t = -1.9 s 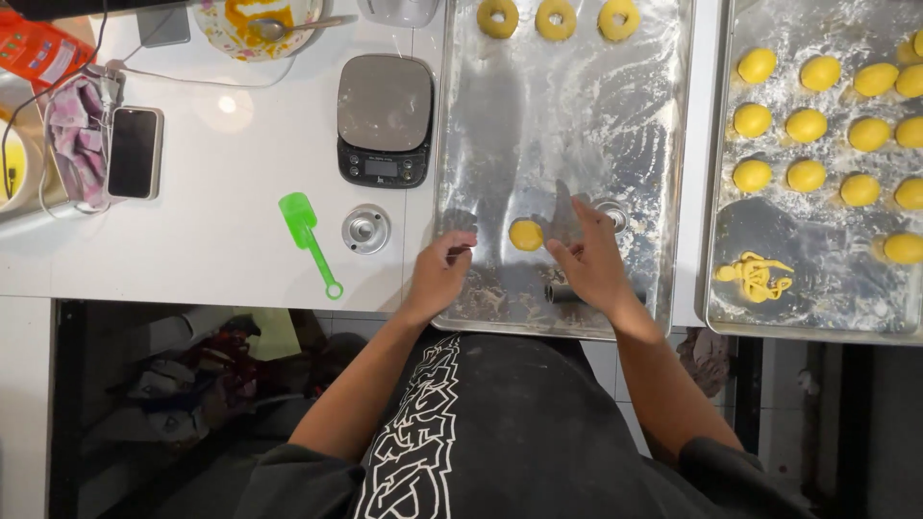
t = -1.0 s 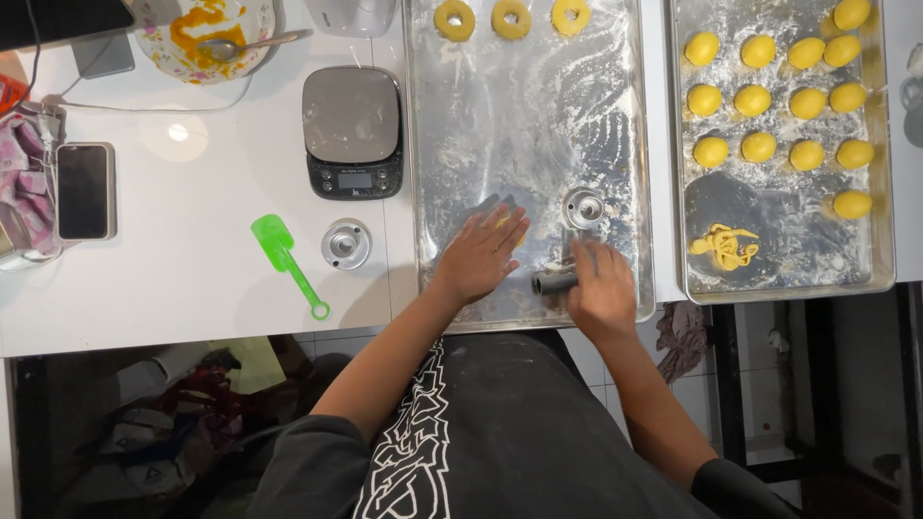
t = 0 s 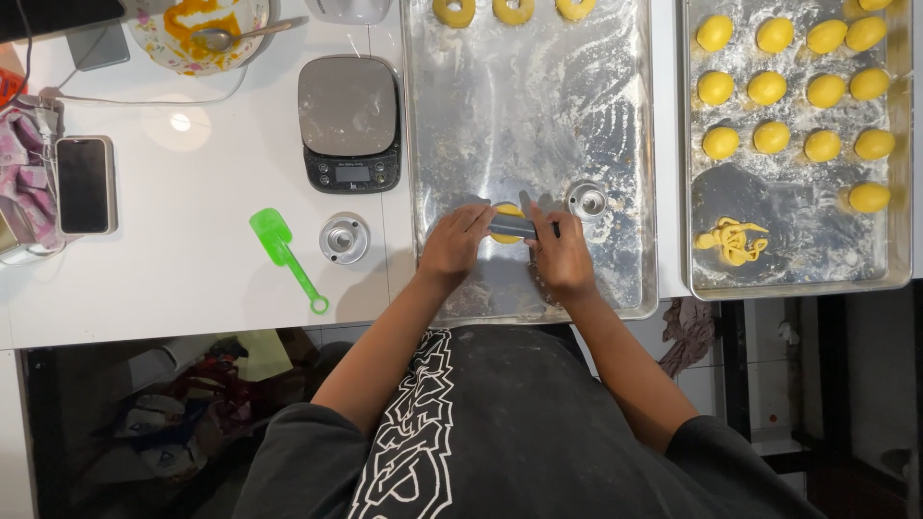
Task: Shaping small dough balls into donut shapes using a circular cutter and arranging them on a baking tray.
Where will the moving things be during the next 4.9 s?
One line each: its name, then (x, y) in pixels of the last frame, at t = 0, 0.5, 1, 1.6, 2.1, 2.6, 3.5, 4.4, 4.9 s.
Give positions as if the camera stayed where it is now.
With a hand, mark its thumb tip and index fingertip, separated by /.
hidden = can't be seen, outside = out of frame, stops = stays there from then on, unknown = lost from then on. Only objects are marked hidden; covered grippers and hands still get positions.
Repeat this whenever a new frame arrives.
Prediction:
yellow dough piece shaped into a ring: (506, 222) (506, 222) (506, 222) (512, 226) (524, 235) (518, 237) (510, 232) (510, 232) (515, 239)
gray pipe rolling pin: (519, 226) (513, 200) (512, 238) (594, 254) (618, 254) (595, 247) (519, 231) (516, 259) (589, 264)
left hand: (488, 228)/(493, 209) (491, 194)/(486, 180) (488, 237)/(488, 230) (518, 226)/(506, 203) (528, 229)/(529, 224) (521, 249)/(524, 213) (494, 235)/(491, 218) (492, 257)/(486, 264) (516, 237)/(501, 225)
right hand: (526, 238)/(533, 207) (527, 210)/(536, 192) (532, 249)/(538, 242) (597, 280)/(603, 260) (619, 277)/(627, 262) (593, 269)/(603, 252) (528, 246)/(537, 221) (549, 269)/(542, 255) (599, 293)/(602, 275)

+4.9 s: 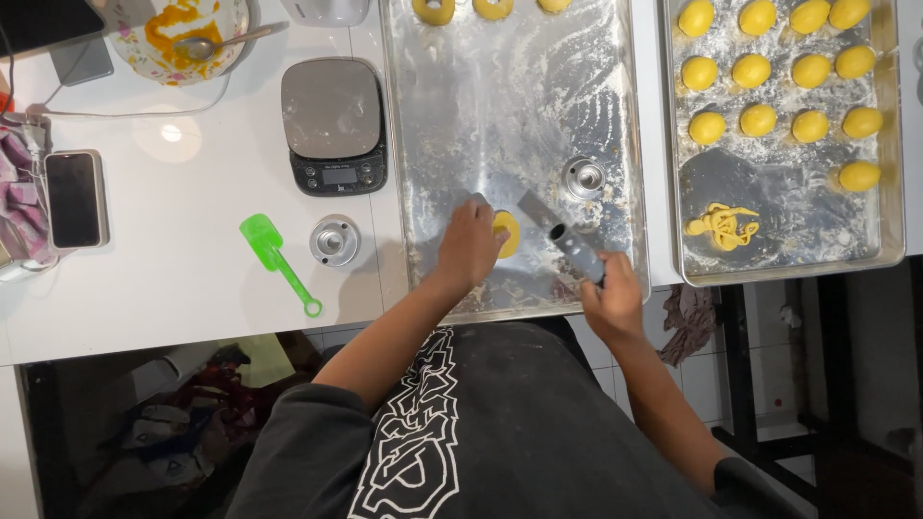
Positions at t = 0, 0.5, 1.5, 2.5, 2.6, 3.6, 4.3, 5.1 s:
yellow dough piece shaped into a ring: (505, 234) (511, 242) (486, 232) (486, 232) (486, 232) (496, 230) (474, 230) (474, 230)
gray pipe rolling pin: (580, 255) (608, 244) (509, 230) (496, 205) (499, 218) (580, 237) stops
round metal donut cutter: (583, 177) (583, 177) (583, 177) (583, 177) (583, 177) (583, 177) (510, 222) (484, 231)
left hand: (506, 232)/(490, 220) (511, 242)/(506, 232) (485, 288)/(476, 241) (471, 202)/(472, 176) (468, 220)/(473, 198) (499, 241)/(491, 206) (490, 261)/(463, 204) (495, 256)/(470, 205)
right hand: (592, 284)/(593, 265) (610, 273)/(611, 258) (508, 247)/(518, 223) (520, 209)/(525, 183) (520, 230)/(524, 198) (612, 263)/(610, 222) (509, 238)/(510, 210) (491, 249)/(486, 219)

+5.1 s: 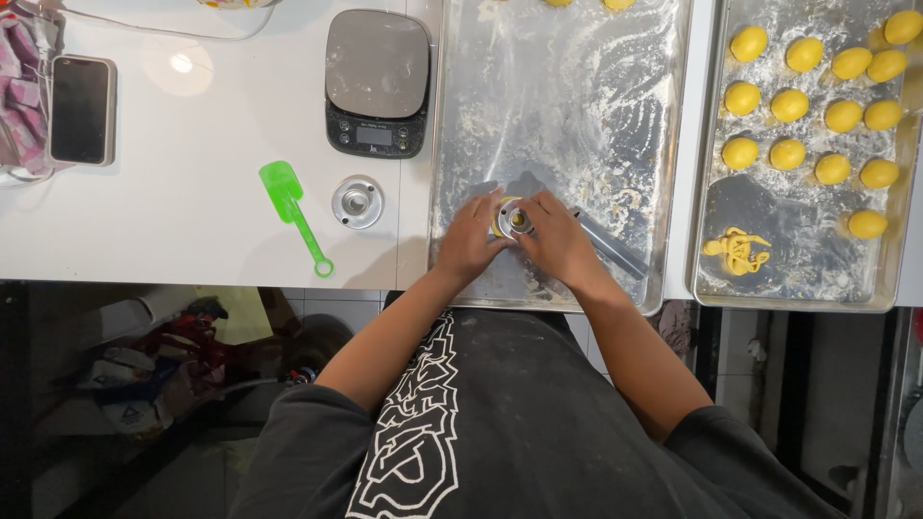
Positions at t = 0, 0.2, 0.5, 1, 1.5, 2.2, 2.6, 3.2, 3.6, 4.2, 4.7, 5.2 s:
round metal donut cutter: (515, 218) (514, 217) (508, 212) (504, 215) (509, 215) (521, 210) (526, 217) (503, 214) (496, 224) (505, 219) (512, 217) (513, 222)
left hand: (518, 244)/(501, 189) (516, 242)/(500, 195) (492, 242)/(486, 202) (375, 237)/(357, 202) (300, 234)/(276, 201) (258, 230)/(232, 197) (269, 227)/(246, 192) (292, 235)/(275, 199) (304, 237)/(288, 205) (483, 223)/(484, 202) (487, 214)/(486, 219) (491, 213)/(489, 214)
right hand: (518, 236)/(518, 206) (517, 235)/(516, 205) (490, 235)/(517, 201) (505, 221)/(516, 213) (508, 214)/(521, 213) (522, 201)/(535, 205) (527, 212)/(548, 206) (509, 208)/(523, 211) (496, 218)/(511, 220) (495, 217)/(520, 218) (505, 226)/(522, 212) (505, 238)/(519, 218)

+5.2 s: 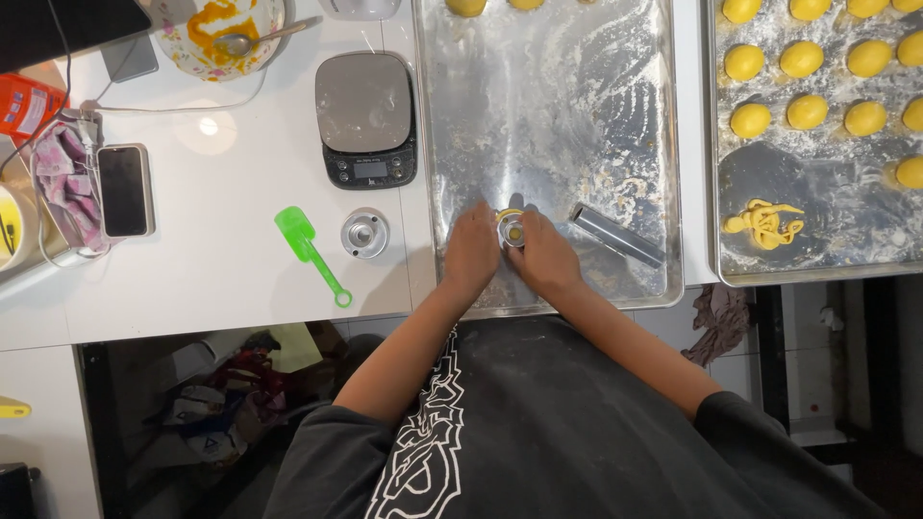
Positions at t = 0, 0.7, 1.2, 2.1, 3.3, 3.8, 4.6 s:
yellow dough piece shaped into a ring: (511, 225) (511, 225) (511, 225) (521, 215) (546, 230) (532, 236) (511, 244)
round metal donut cutter: (513, 231) (514, 228) (515, 231) (502, 213) (529, 229) (535, 236) (602, 190)
thin strip of dough: hidden (533, 234) (579, 236) hidden hidden hidden hidden
left hand: (491, 225)/(490, 226) (526, 244)/(525, 238) (519, 265)/(525, 208) (511, 211)/(515, 197) (512, 239)/(514, 177) (490, 195)/(542, 197) (513, 251)/(514, 192)
right hand: (509, 247)/(521, 225) (530, 257)/(565, 220) (584, 233)/(572, 242) unknown

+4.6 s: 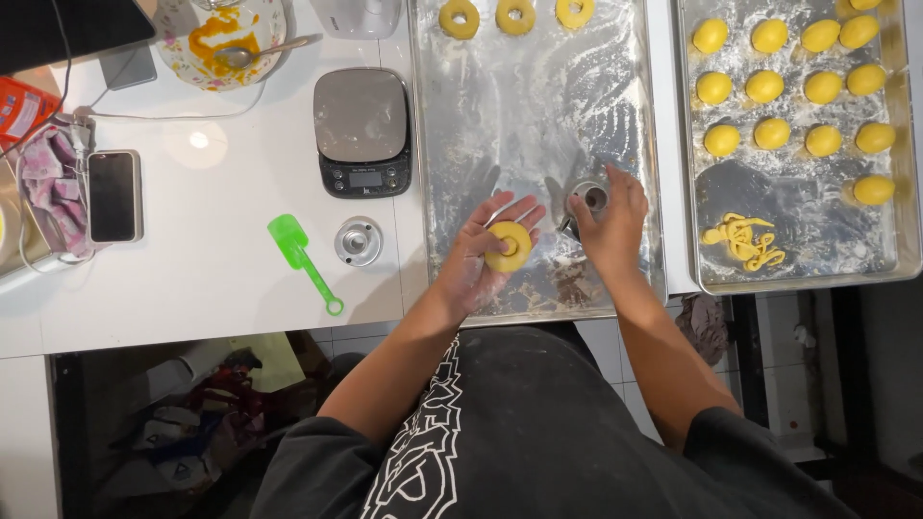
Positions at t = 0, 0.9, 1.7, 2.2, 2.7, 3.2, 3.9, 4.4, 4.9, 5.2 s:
yellow dough piece shaped into a ring: (506, 247) (512, 255) (552, 246) (598, 223) (568, 215) (454, 65) stops
small dough plug: (508, 245) (517, 251) (822, 241) (843, 266) stops
left hand: (509, 253)/(509, 197) (514, 265)/(524, 207) (557, 243)/(562, 201) (606, 229)/(635, 190) (522, 242)/(517, 212) (426, 294)/(420, 275) (397, 288)/(393, 270) (463, 258)/(458, 240) (528, 219)/(510, 175) (525, 222)/(505, 180)
right hand: (572, 199)/(601, 172) (529, 236)/(527, 241) (829, 218)/(854, 210) (622, 205)/(592, 214) (568, 187)/(562, 203) (454, 59)/(454, 53) (485, 72)/(483, 71) (614, 100)/(616, 67) (873, 80)/(889, 62) outside

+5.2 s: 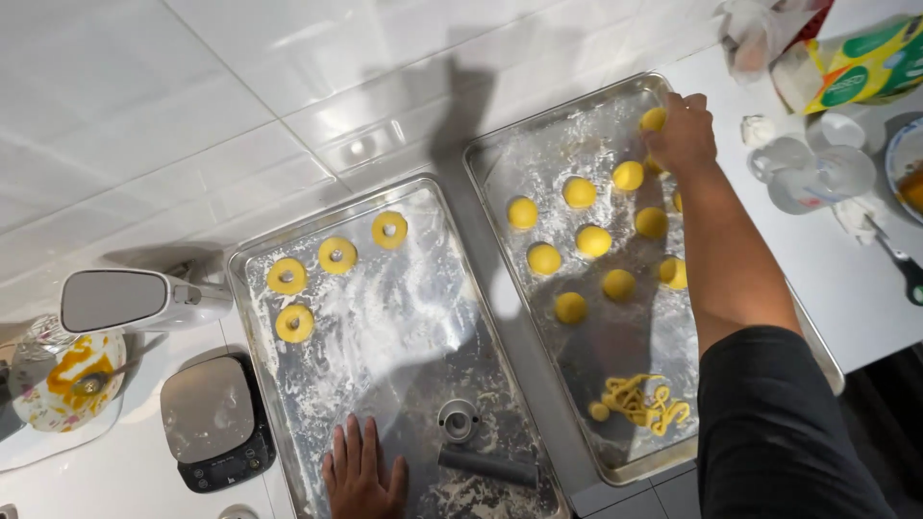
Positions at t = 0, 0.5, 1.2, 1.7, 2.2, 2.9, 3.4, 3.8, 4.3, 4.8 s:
yellow dough ball: (653, 121) (649, 122) (611, 112) (601, 126) (582, 122) (489, 331) (378, 510) outside (380, 511) outside
left hand: (402, 458)/(370, 420) (398, 458)/(366, 424) (397, 455)/(365, 421) (398, 459)/(364, 422) (396, 457)/(363, 423) (397, 441)/(369, 412) outside outside outside outside
right hand: (646, 132)/(667, 103) (644, 126)/(656, 112) (605, 119)/(608, 103) (593, 127)/(593, 118) (575, 129)/(584, 113) (501, 325)/(475, 310) (368, 516)/(367, 489) outside outside/(368, 501) outside

